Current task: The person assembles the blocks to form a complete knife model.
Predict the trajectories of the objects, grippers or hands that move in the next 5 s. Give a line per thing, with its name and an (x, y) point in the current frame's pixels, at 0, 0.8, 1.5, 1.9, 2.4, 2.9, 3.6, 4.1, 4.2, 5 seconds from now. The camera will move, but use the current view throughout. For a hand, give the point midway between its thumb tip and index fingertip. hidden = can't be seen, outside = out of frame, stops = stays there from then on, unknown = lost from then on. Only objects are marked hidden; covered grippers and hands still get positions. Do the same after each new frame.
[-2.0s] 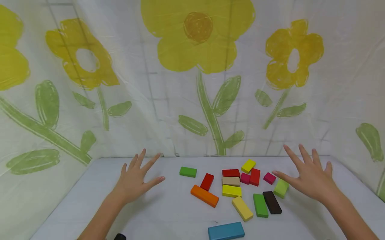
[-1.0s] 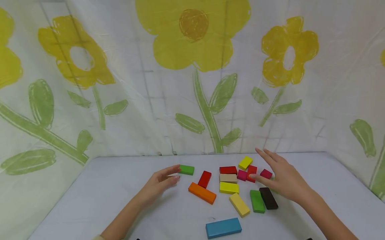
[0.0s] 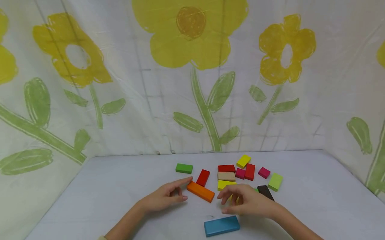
long orange block: (200, 191) (198, 194) (193, 188) stops
long blue block: (221, 226) (222, 226) (221, 222) (216, 209) (213, 194) (222, 186) (220, 188) stops
bright yellow block: (227, 185) (227, 185) (227, 185) (227, 185) (226, 180) (226, 175) stops
natural wood block: (226, 176) (226, 176) (226, 176) (226, 176) (226, 176) (224, 169) stops
right hand: (219, 204) (219, 223) (218, 219) (214, 207) (211, 194) (219, 187) (217, 189) stops

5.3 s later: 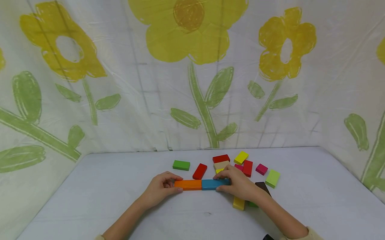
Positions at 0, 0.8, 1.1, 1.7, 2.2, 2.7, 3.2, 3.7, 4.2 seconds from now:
bright yellow block: (221, 171) (221, 171) (221, 171) (225, 173) (227, 173) (236, 175) (238, 176) (238, 180) (239, 182)
bright red block: (248, 168) (248, 168) (248, 168) (248, 168) (248, 168) (250, 165) (251, 163) stops
small magenta block: (239, 167) (239, 167) (239, 167) (239, 167) (239, 167) (247, 170) (249, 170) stops
right hand: (212, 186) (215, 182) (219, 176) (222, 175) (226, 174) (234, 176) (235, 176) (235, 181) (235, 183)

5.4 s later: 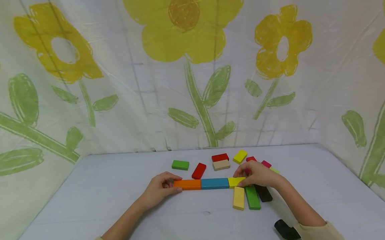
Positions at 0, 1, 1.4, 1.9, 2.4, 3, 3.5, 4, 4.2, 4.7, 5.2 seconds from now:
larger green block: (253, 198) (253, 198) (253, 198) (253, 198) (253, 200) (256, 205) (256, 203) (256, 190) (256, 183) (257, 177) (256, 180)
right hand: (233, 183) (233, 183) (236, 180) (243, 185) (248, 194) (252, 202) (253, 201) (253, 190) (253, 185) stops

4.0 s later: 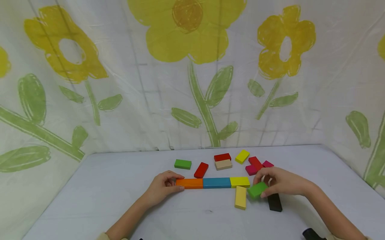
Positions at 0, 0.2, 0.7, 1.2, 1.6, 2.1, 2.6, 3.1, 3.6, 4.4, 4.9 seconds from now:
larger green block: (257, 190) (258, 183) (259, 177) (258, 180) stops
right hand: (255, 190) (255, 184) (256, 180) (255, 182) (254, 183) (252, 183) (251, 183) (251, 184) (253, 178) (210, 164) (195, 169)

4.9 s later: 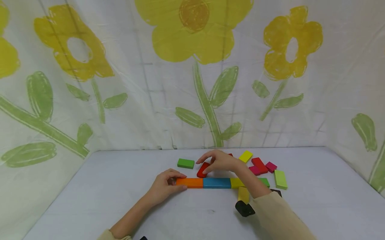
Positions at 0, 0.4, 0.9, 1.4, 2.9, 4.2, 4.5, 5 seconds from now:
red block: (203, 170) (204, 170) (202, 170) (203, 168) (243, 171) (267, 173) (273, 175) (276, 179)
light lime green block: (281, 179) (281, 179) (281, 179) (281, 179) hidden hidden hidden (290, 180)
right hand: (198, 169) (199, 172) (198, 171) (198, 169) (238, 172) (263, 174) (269, 175) (273, 179)

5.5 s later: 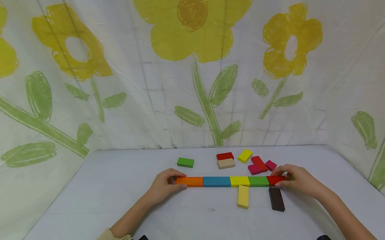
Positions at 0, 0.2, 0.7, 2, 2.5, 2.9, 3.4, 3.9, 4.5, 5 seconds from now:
right hand: (272, 180) (272, 181) (273, 180) (272, 174) (244, 161) (218, 155) (194, 155) (183, 161) (182, 163) (186, 160)

